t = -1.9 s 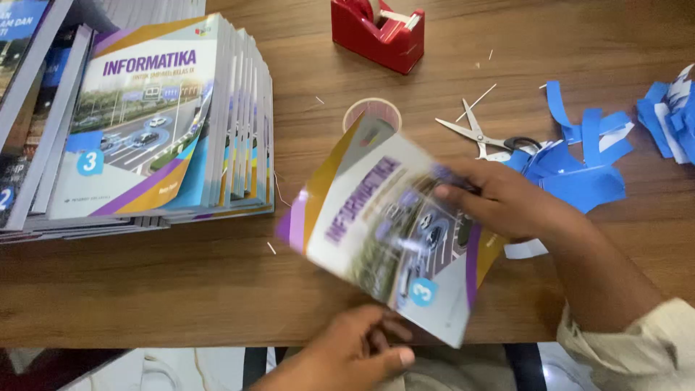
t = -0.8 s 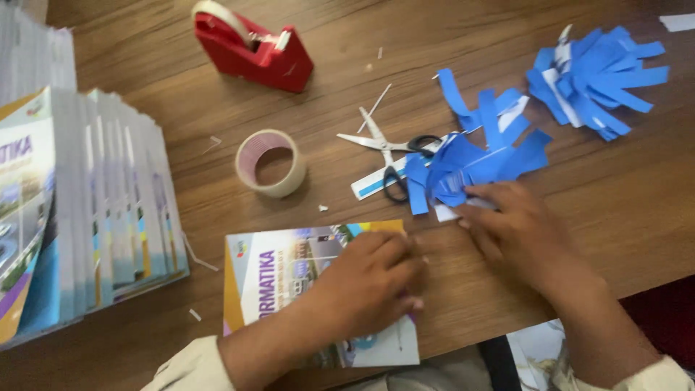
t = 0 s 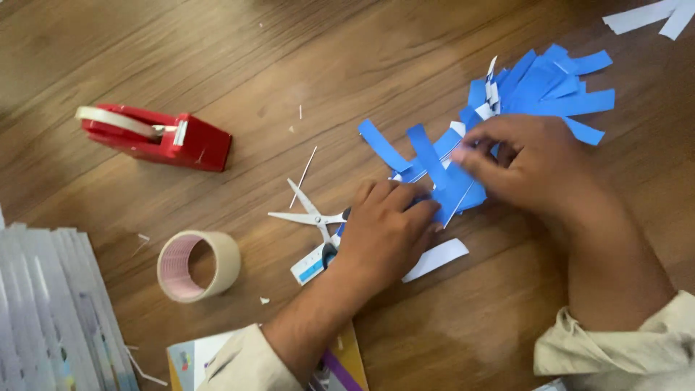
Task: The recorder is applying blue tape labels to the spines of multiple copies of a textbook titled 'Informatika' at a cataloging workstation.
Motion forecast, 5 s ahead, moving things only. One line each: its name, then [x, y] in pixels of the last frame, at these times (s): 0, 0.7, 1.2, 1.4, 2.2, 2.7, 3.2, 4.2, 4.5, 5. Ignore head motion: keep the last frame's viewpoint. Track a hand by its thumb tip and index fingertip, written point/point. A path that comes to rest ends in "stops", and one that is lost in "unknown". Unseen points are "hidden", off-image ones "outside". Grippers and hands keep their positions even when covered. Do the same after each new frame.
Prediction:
blue label strip: [462, 185] [450, 187] [482, 132] [509, 127] outside outside outside [295, 362] [286, 367] [290, 367]
black-handled scissors: [321, 220] [321, 220] [321, 220] [321, 220] [321, 220] [321, 220] [321, 220] [321, 220] [321, 220] [316, 180]
roll of clear tape: [199, 265] [199, 265] [199, 265] [199, 265] [199, 265] [199, 265] [199, 265] [199, 265] [199, 265] [182, 234]
pile of blue paper strips: [434, 174] [429, 169] [432, 168] [441, 156] stops
left hand: [433, 225]/[434, 208] [447, 222]/[446, 197] [442, 221]/[426, 207] [425, 256]/[408, 229] outside outside outside [291, 359]/[278, 359] [278, 371]/[242, 341] [231, 250]/[210, 230]
right hand: [465, 158]/[469, 143] [459, 168]/[464, 164] [522, 111]/[521, 111] [540, 102]/[537, 99] outside outside outside [365, 239]/[355, 238] [334, 240]/[331, 206] [326, 189]/[321, 170]

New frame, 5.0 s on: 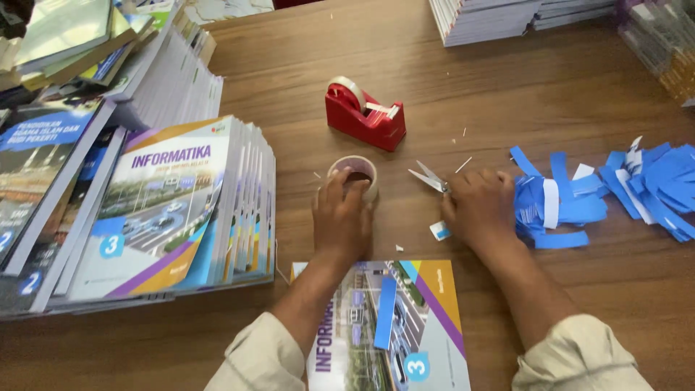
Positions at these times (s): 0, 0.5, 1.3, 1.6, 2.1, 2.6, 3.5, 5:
blue label strip: [386, 313] [386, 313] [386, 313] [386, 313] [390, 284] [392, 253] [346, 220] [346, 229]
black-handled scissors: [443, 187] [469, 163] [396, 194] [414, 193] [418, 202] [409, 219] [394, 240] [370, 251]
left hand: [370, 207]/[368, 185] [402, 229]/[397, 201] [375, 207]/[384, 213] [393, 215]/[394, 206] [381, 269]/[384, 262] [387, 235]/[383, 227] [360, 219]/[360, 219] [352, 234]/[351, 244]
right hand: [447, 197]/[448, 182] [468, 168]/[470, 171] [408, 235]/[397, 195] [403, 230]/[402, 191] [412, 235]/[416, 203] [398, 247]/[407, 218] [385, 270]/[389, 234] [366, 291]/[367, 273]

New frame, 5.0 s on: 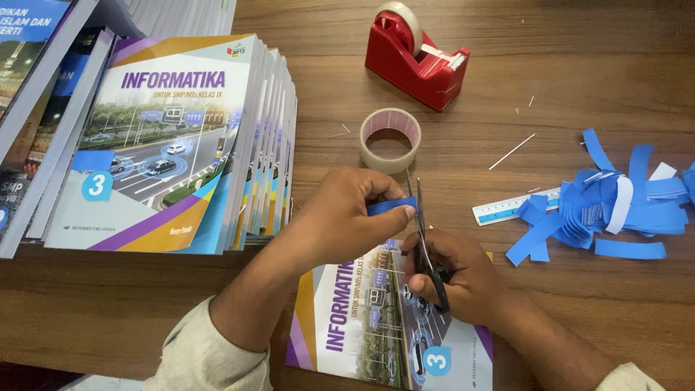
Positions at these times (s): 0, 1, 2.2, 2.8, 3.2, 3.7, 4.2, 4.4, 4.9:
blue label strip: [391, 206] [391, 207] [430, 280] [423, 384] [418, 374] [411, 367] [390, 356] [384, 364] [366, 374]
black-handled scissors: [421, 239] [420, 235] [485, 235] [470, 320] [476, 340] outside [424, 386] [418, 390] outside
left hand: [403, 216]/[397, 227] [403, 217]/[397, 226] [439, 238]/[441, 213] [420, 379]/[410, 364] [418, 382]/[423, 362] outside/[418, 359] outside/[399, 343] outside/[396, 351] outside/[381, 359]
right hand: [407, 284]/[403, 259] [406, 282]/[407, 263] [446, 278]/[448, 238] [428, 365]/[436, 331] [435, 377]/[444, 344] outside outside outside outside

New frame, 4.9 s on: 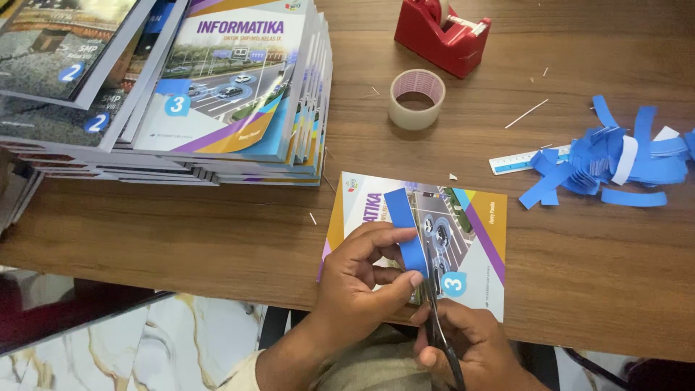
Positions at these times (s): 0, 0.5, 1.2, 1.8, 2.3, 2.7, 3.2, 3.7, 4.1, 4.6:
blue label strip: [406, 231] [399, 234] [399, 243] [400, 243] [407, 242] [408, 268] [419, 268] [444, 273] [456, 276] [460, 286]
black-handled scissors: [432, 295] [426, 296] [425, 296] [426, 296] [429, 293] [427, 297] [434, 300] [451, 308] [459, 311] [465, 317]
left hand: [413, 281]/[415, 238] [404, 285]/[406, 241] [404, 279]/[406, 245] [404, 278]/[406, 244] [363, 238]/[383, 222] [407, 268]/[403, 262] [416, 274]/[410, 283] [442, 279]/[436, 287] [453, 280]/[448, 288] [458, 294]/[449, 301]
right hand: [422, 354]/[416, 328] [414, 355]/[411, 330] [415, 355]/[415, 334] [413, 350]/[417, 333] [413, 347]/[417, 330] [412, 347]/[415, 329] [417, 349]/[417, 325] [432, 355]/[432, 333] [435, 353]/[441, 337] [440, 356]/[444, 339]

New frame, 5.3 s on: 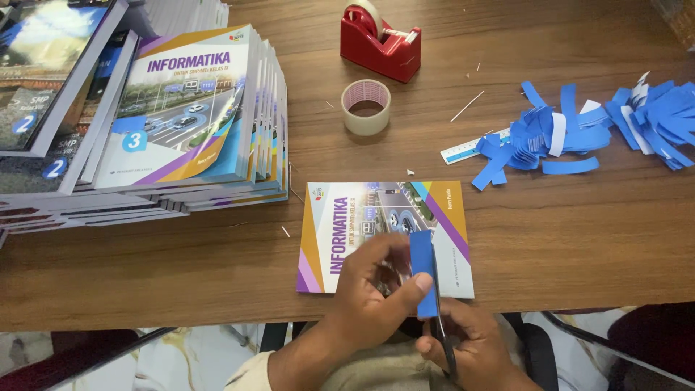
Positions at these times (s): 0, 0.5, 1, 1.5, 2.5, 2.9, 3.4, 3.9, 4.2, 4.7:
blue label strip: [424, 274] [421, 283] [424, 285] [425, 286] [422, 295] [423, 295] [424, 296] [409, 279] [396, 278] [400, 254]
black-handled scissors: [438, 302] [434, 302] [438, 302] [437, 303] [434, 302] [436, 301] [437, 301] [506, 263] [528, 205] [456, 144]
left hand: [422, 282]/[421, 251] [418, 269]/[414, 272] [420, 273]/[416, 275] [423, 274]/[416, 253] [419, 267]/[418, 273] [418, 269]/[418, 271] [422, 269]/[419, 277] [412, 260]/[409, 261] [400, 263]/[389, 250] [404, 238]/[418, 231]
right hand: [420, 345]/[421, 325] [417, 342]/[417, 320] [418, 341]/[418, 320] [419, 342]/[419, 326] [415, 345]/[413, 324] [415, 346]/[416, 321] [416, 347]/[416, 327] [473, 289]/[500, 258] [519, 258]/[545, 203] [462, 171]/[472, 159]

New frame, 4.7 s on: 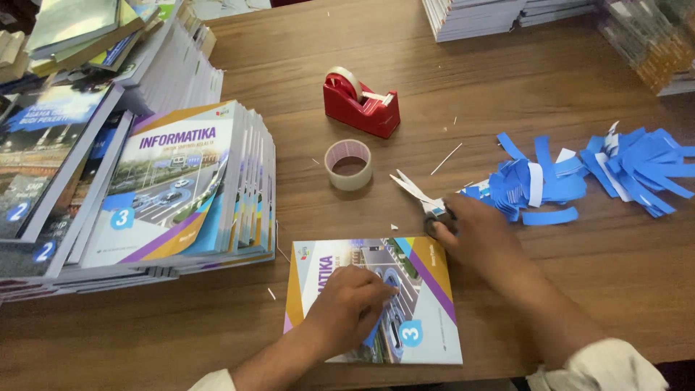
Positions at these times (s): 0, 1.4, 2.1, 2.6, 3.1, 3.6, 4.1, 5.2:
blue label strip: [377, 320] [372, 249] [381, 241] [377, 243] [381, 250] [380, 251] [383, 252] [376, 255]
black-handled scissors: [430, 203] [384, 144] stops
white and blue ruler: [474, 190] [457, 184] [476, 156] [427, 245] [424, 255] [423, 251] [424, 256] [424, 261]
left hand: [381, 303]/[394, 296] [367, 258]/[377, 234] [380, 261]/[382, 224] [381, 272]/[378, 228] [383, 264]/[383, 251] [385, 266]/[381, 253] [385, 271]/[381, 244] [378, 277]/[374, 245]
right hand: [439, 228]/[449, 216] [465, 194]/[464, 182] [482, 162]/[481, 155] [445, 262]/[434, 241] [439, 281]/[436, 246] [441, 276]/[437, 244] [446, 275]/[443, 252] [447, 279]/[440, 257]

